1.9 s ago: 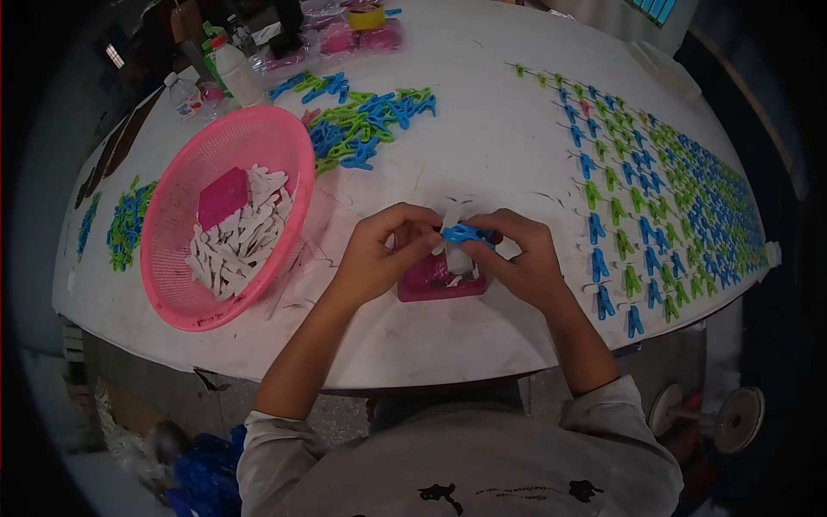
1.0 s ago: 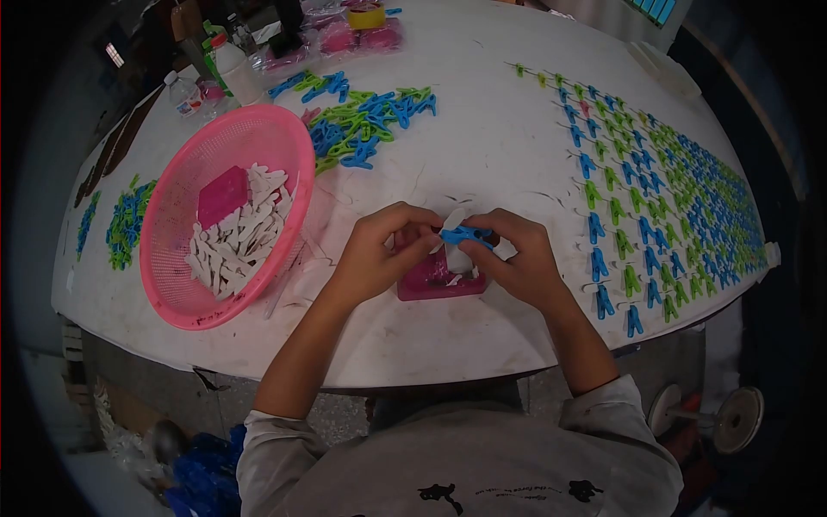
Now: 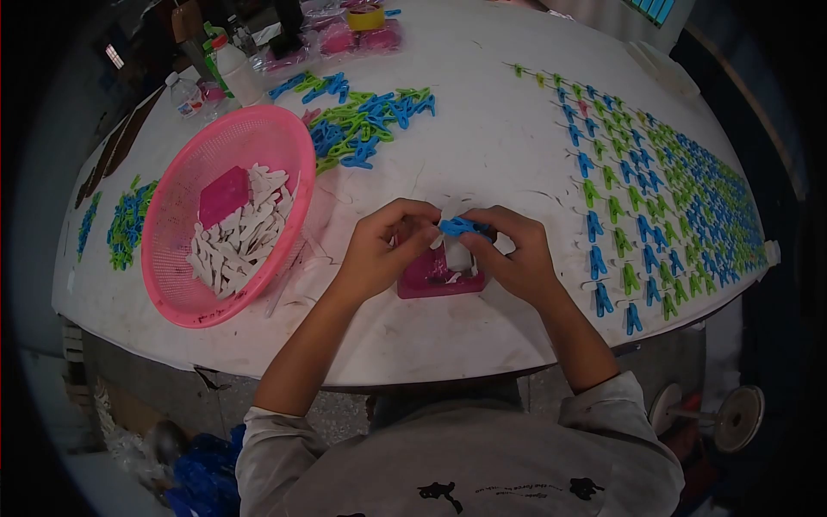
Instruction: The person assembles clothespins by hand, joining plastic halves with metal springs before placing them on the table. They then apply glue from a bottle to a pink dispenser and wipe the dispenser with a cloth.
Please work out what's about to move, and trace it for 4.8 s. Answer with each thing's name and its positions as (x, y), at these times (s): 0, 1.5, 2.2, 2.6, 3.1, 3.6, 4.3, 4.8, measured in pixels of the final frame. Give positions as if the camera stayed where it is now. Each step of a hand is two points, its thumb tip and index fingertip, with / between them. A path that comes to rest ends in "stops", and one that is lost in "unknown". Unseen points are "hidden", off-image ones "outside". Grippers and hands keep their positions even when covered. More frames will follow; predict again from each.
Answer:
blue clothespin with white strip: (461, 227) (467, 236) (465, 236) (473, 228) (476, 218) (467, 222) stops
left hand: (430, 235)/(433, 216) (435, 243)/(440, 225) (435, 241)/(438, 224) (433, 239)/(436, 226) (417, 233)/(415, 223) (416, 223)/(417, 217) stops

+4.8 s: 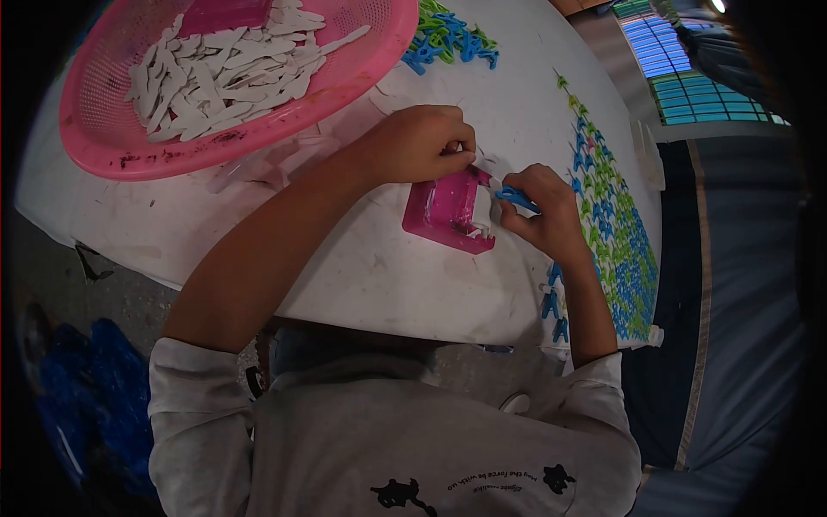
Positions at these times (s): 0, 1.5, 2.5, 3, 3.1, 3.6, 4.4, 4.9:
blue clothespin with white strip: (516, 196) (520, 211) (529, 211) (572, 206) (574, 210) (593, 225) (636, 241) (639, 232)
right hand: (505, 204)/(508, 184) (518, 220)/(517, 203) (528, 219)/(525, 202) (558, 213)/(566, 197) (560, 215)/(567, 202) (584, 224)/(585, 216) (630, 240)/(636, 232) (634, 232)/(638, 222)

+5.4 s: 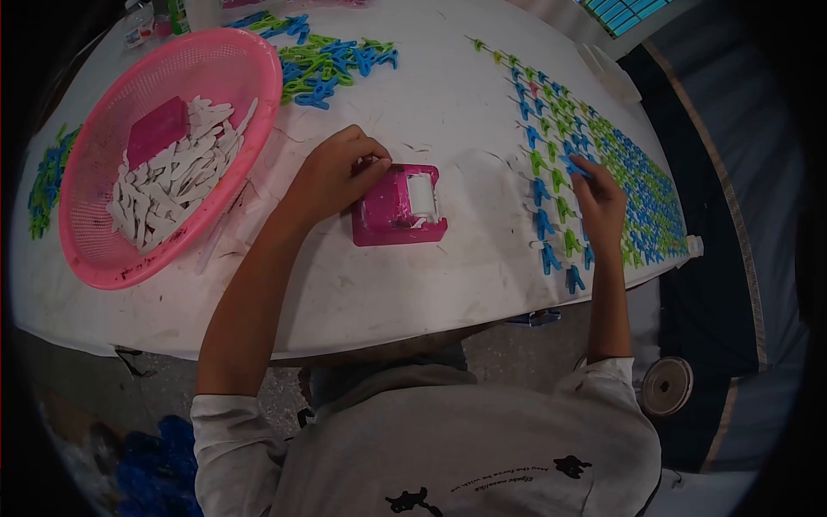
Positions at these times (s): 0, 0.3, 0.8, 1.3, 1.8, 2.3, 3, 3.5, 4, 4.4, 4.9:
blue clothespin with white strip: (578, 168) (530, 236) (516, 274) (515, 276) (514, 275) (508, 264) (510, 263) (507, 228) (480, 137) (454, 68) (481, 55)
right hand: (575, 175)/(573, 158) (526, 243)/(537, 238) (509, 281)/(524, 276) (512, 289)/(529, 278) (512, 291)/(525, 290) (507, 283)/(519, 279) (496, 312)/(510, 294) (487, 284)/(503, 264) (459, 184)/(478, 156) (417, 96)/(445, 78) (444, 64)/(475, 60)

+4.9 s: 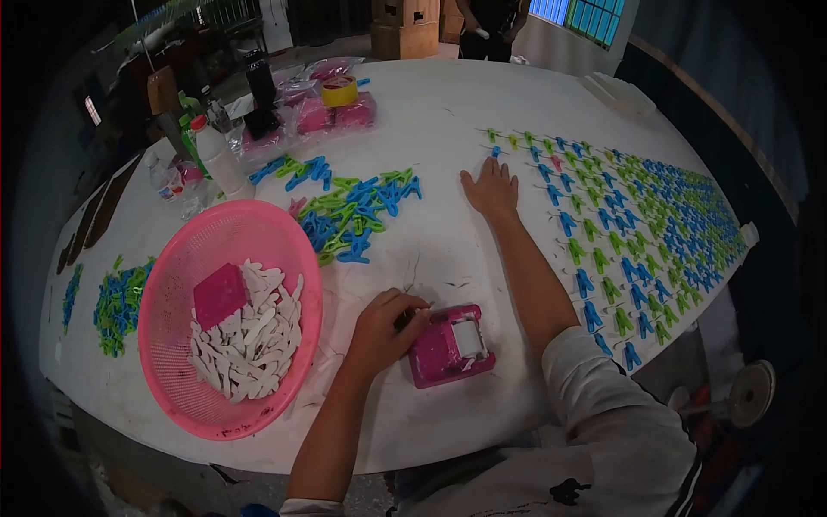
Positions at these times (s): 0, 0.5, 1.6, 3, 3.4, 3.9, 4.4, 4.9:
blue clothespin with white strip: (495, 153) (504, 153) (500, 154) (467, 143) (496, 155) (518, 160) stops
right hand: (463, 175)/(492, 158) (471, 172)/(499, 158) (476, 171)/(497, 168) (449, 163)/(465, 158) (477, 171)/(491, 173) (492, 172)/(510, 174) stops

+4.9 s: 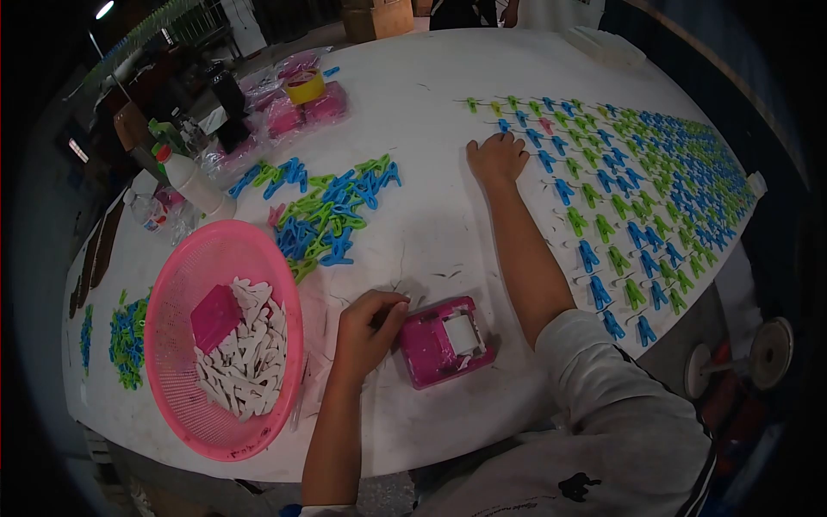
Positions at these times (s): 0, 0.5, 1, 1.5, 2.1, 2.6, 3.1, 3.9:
left hand: (403, 307)/(402, 303) (401, 306)/(403, 302) (403, 307)/(402, 303) (402, 305)/(400, 300) (404, 307)/(403, 302) (397, 309)/(397, 307) (382, 295)/(382, 295) (370, 306)/(368, 303)
right hand: (477, 144)/(500, 142) (476, 143)/(502, 140) (476, 143)/(502, 140) (474, 144)/(503, 140) (466, 183)/(498, 161) (510, 236)/(512, 219) (492, 238)/(494, 231) (485, 240)/(487, 240)

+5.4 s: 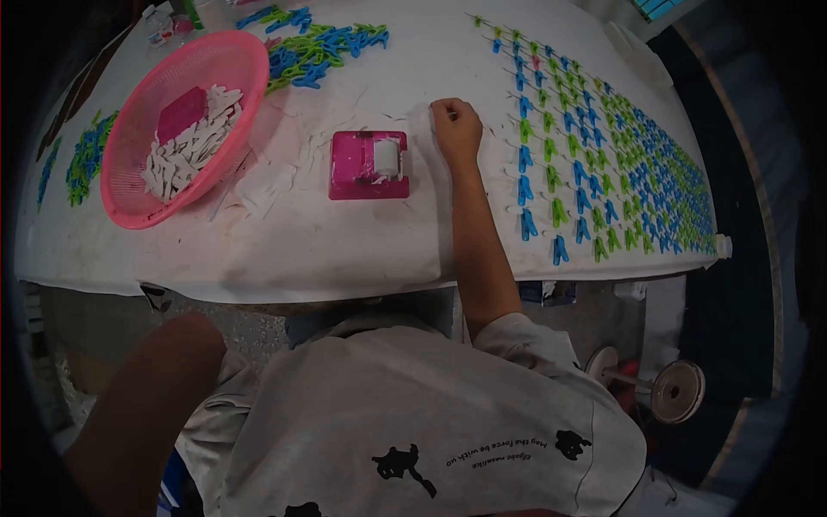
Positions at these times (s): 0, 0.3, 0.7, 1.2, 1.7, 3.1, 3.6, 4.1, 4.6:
pink glue dispenser lid: (358, 159) (358, 159) (358, 159) (366, 160) (365, 159) (362, 147) (331, 119) (313, 115) (313, 111)

